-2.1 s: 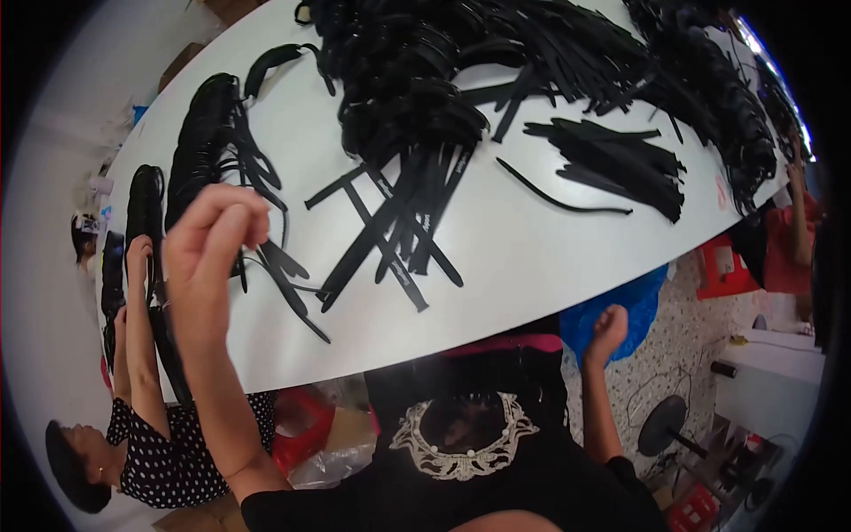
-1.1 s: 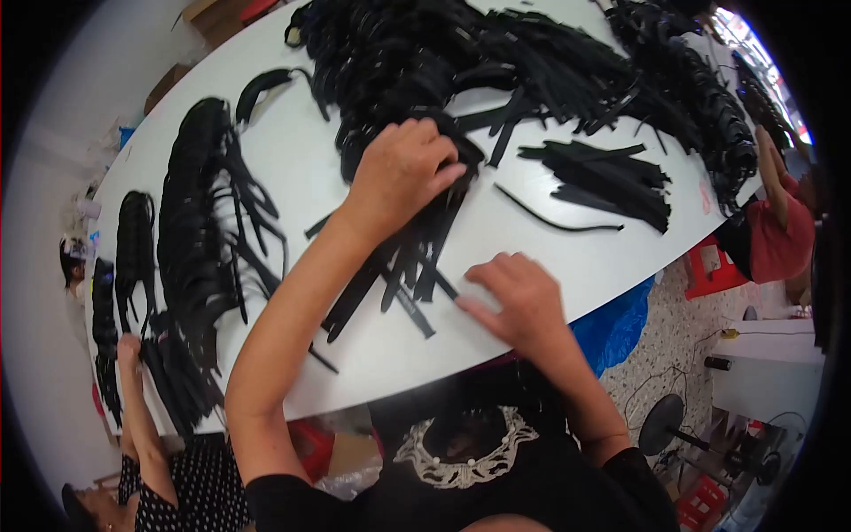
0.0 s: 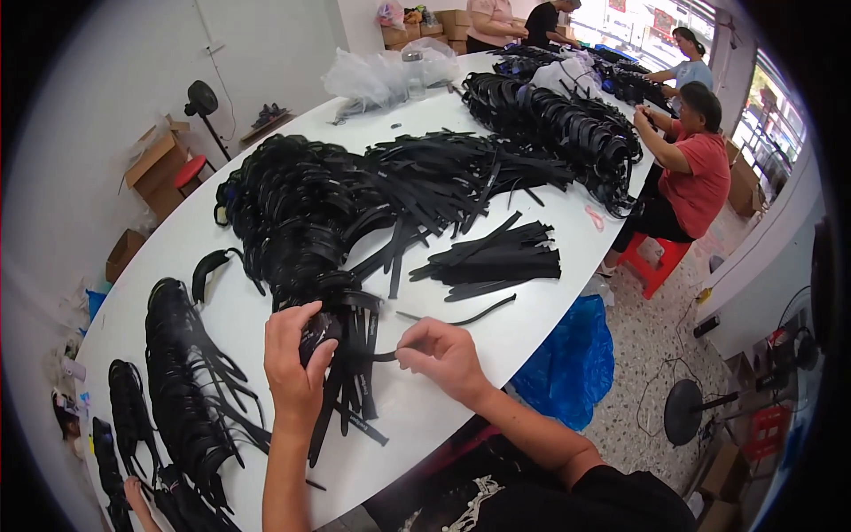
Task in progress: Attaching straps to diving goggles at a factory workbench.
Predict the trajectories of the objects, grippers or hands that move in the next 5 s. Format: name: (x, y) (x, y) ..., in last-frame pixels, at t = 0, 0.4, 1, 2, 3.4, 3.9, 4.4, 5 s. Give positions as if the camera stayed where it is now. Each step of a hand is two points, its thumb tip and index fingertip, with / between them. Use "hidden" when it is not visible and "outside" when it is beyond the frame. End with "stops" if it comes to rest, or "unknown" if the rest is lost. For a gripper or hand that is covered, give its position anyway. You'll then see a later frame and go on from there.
black diving goggles: (319, 339) (298, 357) (278, 389) (302, 371) (330, 420) (326, 411) (303, 412) (289, 431)
black strap with logo: (379, 356) (384, 343) (317, 372) hidden (358, 300) (409, 410) (405, 423) (378, 452)
plain black strap: (472, 317) (472, 317) (472, 317) (472, 317) (472, 317) (472, 317) (388, 332) (314, 399)
left hand: (333, 342)/(316, 310) (300, 354)/(290, 322) (271, 363)/(276, 327) (286, 363)/(293, 330) (349, 365)/(363, 350) (343, 420)/(328, 389) (294, 395)/(270, 377) (269, 424)/(265, 385)
right hand: (401, 356)/(400, 349) (344, 305)/(343, 310) (288, 338)/(290, 347) (302, 342)/(307, 349) (371, 151)/(369, 157) (413, 305)/(412, 294) (352, 325)/(348, 324) (273, 384)/(285, 392)

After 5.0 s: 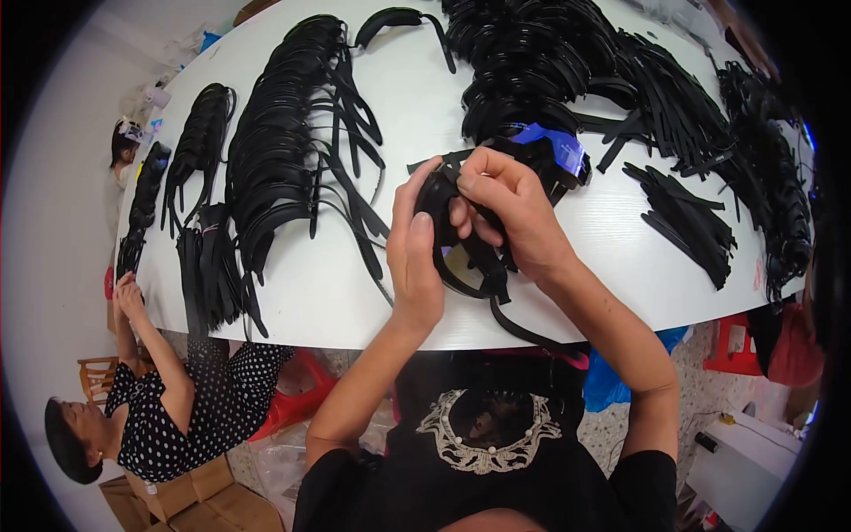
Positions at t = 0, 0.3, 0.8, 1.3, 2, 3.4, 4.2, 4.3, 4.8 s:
black diving goggles: (456, 242) (460, 248) (479, 257) (472, 268) (483, 299) (398, 46) stops
black goggles with blue lens: (548, 149) (548, 149) (548, 149) (548, 149) (548, 149) (541, 145) (376, 160) (377, 177) (405, 201)
black strap with logo: (525, 332) (502, 326) (510, 325) (459, 344) hidden (402, 73) stops
plain black strap: (492, 223) (496, 235) (496, 235) (512, 235) (589, 180) (442, 47) stops
black strap with logo: hidden hidden hidden hidden hidden (449, 242) (428, 268) (429, 268) (523, 177)
left hand: (423, 217)/(439, 170) (420, 219)/(438, 175) (435, 218)/(451, 178) (480, 206)/(486, 200) (517, 249)/(531, 252) (516, 164)/(568, 117) (321, 125)/(359, 107) (328, 138)/(360, 115) (409, 187)/(405, 140)
right hand: (463, 175)/(465, 193) (465, 186)/(468, 201) (466, 193)/(469, 204) (491, 189)/(499, 188) (603, 108)/(588, 96) (547, 167)/(557, 133) (444, 270)/(445, 251) (448, 268)/(450, 248) (526, 145)/(517, 151)

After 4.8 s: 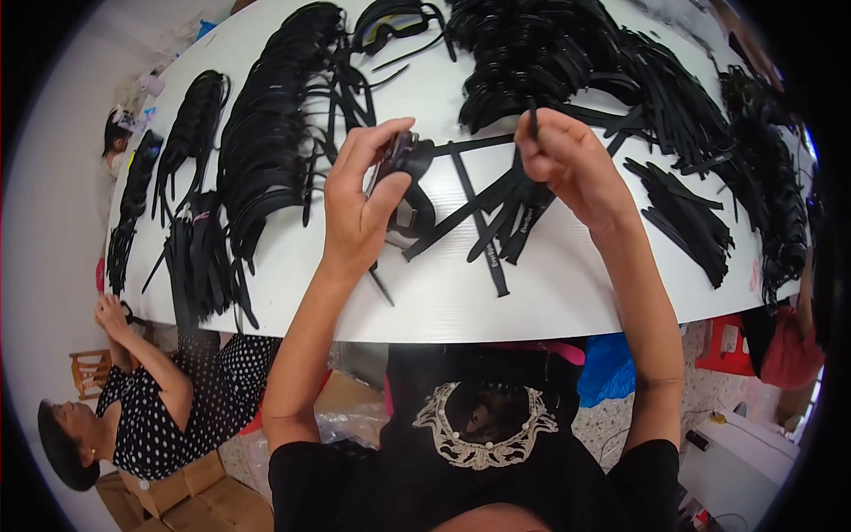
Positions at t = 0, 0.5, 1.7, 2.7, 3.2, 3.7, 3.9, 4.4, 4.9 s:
black goggles with blue lens: (406, 186) (471, 190) (482, 208) (485, 247) (477, 266) (478, 273) (481, 274) (489, 269) (489, 273)
black strap with logo: (529, 166) (523, 134) (497, 200) (530, 164) (527, 198) (517, 197) (518, 195) (523, 208) (527, 209)
left hand: (411, 172)/(407, 125) (489, 197)/(471, 137) (477, 192)/(473, 129) (507, 185)/(520, 198) (489, 200)/(505, 229) (492, 210)/(508, 237) (493, 214)/(508, 239) (510, 220)/(514, 230) (510, 228)/(518, 239)
right hand: (533, 134)/(523, 140) (537, 125)/(535, 143) (493, 154)/(487, 172) (537, 129)/(539, 134) (496, 184)/(488, 167) (487, 204)/(478, 191) (487, 202)/(478, 189) (501, 172)/(488, 170) (525, 164)/(515, 150)

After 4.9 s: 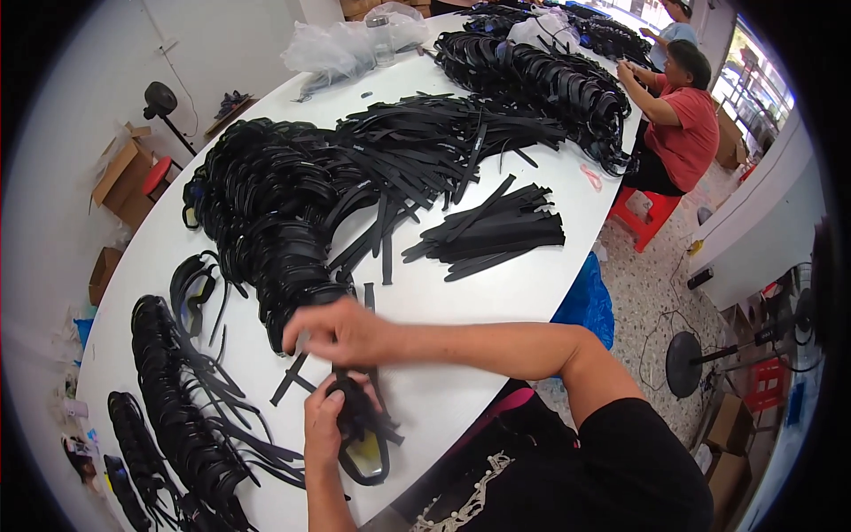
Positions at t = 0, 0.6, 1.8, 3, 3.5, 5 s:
black goggles with blue lens: (359, 431) (391, 434) (268, 405) (295, 397) (288, 403) (318, 407)
black strap with logo: (338, 372) hidden (384, 419) (409, 446) (380, 435) (360, 469)
plain black strap: hidden hidden hidden (379, 242) (263, 356) (313, 345)
left hand: (340, 395)/(361, 385) (386, 438)/(403, 406) (277, 413)/(247, 384) (251, 369)/(261, 338) (246, 382)/(243, 338) (295, 349)/(318, 334)
right hand: (312, 342)/(298, 340) (637, 171)/(629, 148) outside (393, 238)/(389, 240) (262, 355)/(271, 355) (281, 296)/(291, 294)

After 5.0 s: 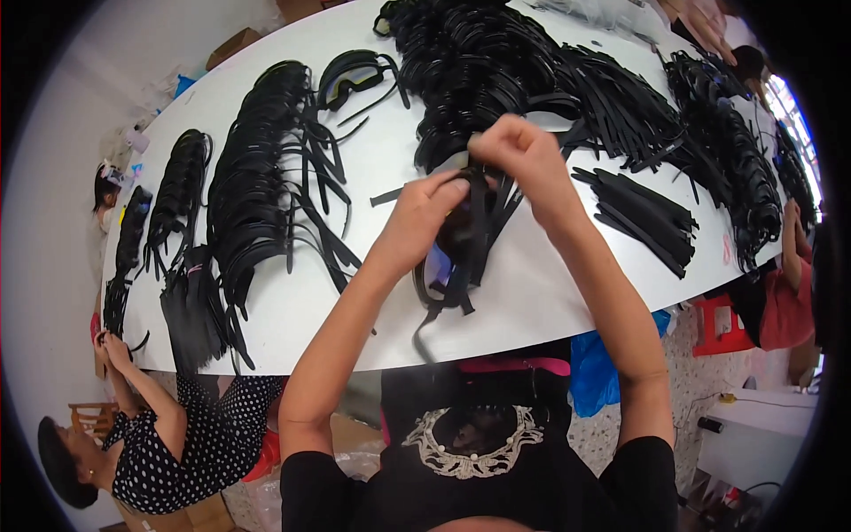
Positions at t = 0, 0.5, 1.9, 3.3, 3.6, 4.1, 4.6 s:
black goggles with blue lens: (452, 246) (471, 270) (377, 88) hidden (364, 96) stops
black diving goggles: (449, 144) (449, 144) (449, 144) (408, 115) (380, 197) (381, 212) (403, 228)
black strap with logo: (425, 332) (433, 346) (359, 134) hidden hidden hidden hidden
plain black strap: (476, 199) (504, 222) (403, 118) hidden (406, 121) stops
black strap with logo: hidden hidden (463, 256) (463, 256) (463, 256) (435, 254) (440, 254)
left hand: (467, 188)/(489, 194) (491, 207)/(503, 223) (389, 87)/(392, 72) (420, 107)/(418, 79) (344, 162)/(357, 141) (349, 175)/(365, 157) (390, 194)/(400, 171)
right hand: (485, 140)/(492, 147) (485, 166)/(476, 156) (558, 237)/(551, 228) (511, 223)/(499, 216) (428, 277)/(420, 263) (474, 230)/(469, 216) (475, 218)/(473, 212)

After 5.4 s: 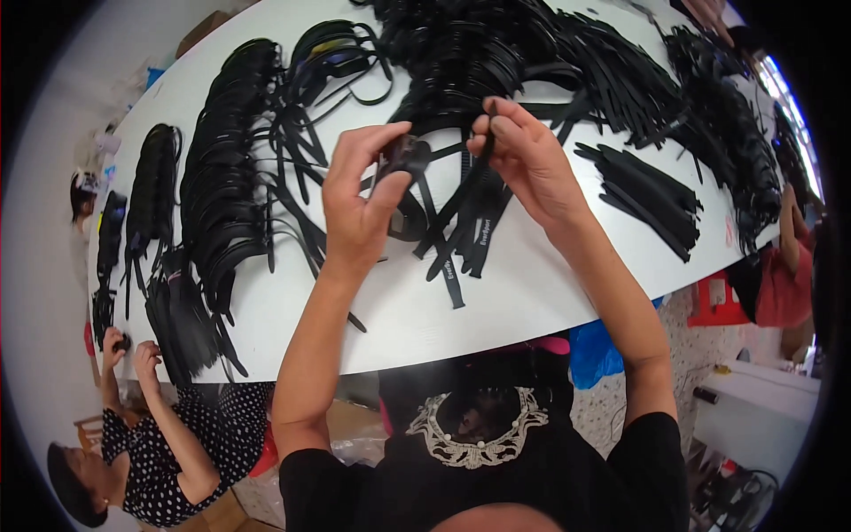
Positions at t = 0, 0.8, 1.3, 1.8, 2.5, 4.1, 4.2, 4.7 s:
black diving goggles: (403, 186) (408, 187) (421, 202) (434, 210) (416, 231) (439, 193) (441, 192) (457, 198)
black strap with logo: (459, 193) (441, 174) (432, 185) (445, 189) (435, 167) (535, 282) (536, 281) (529, 281)
plain black strap: hidden hidden hidden hidden hidden (643, 203) (645, 201) (515, 159)
left hand: (409, 171)/(402, 131) (420, 178)/(406, 131) (396, 174)/(406, 136) (427, 182)/(427, 138) (414, 165)/(437, 159) (434, 161)/(417, 135) (442, 163)/(430, 137) (461, 163)/(449, 145)
right hand: (497, 120)/(482, 102) (433, 148)/(431, 144) (429, 153)/(428, 158) (438, 158)/(448, 146) (436, 121)/(438, 118) (621, 196)/(625, 189) (620, 195)/(624, 190) (510, 131)/(504, 133)

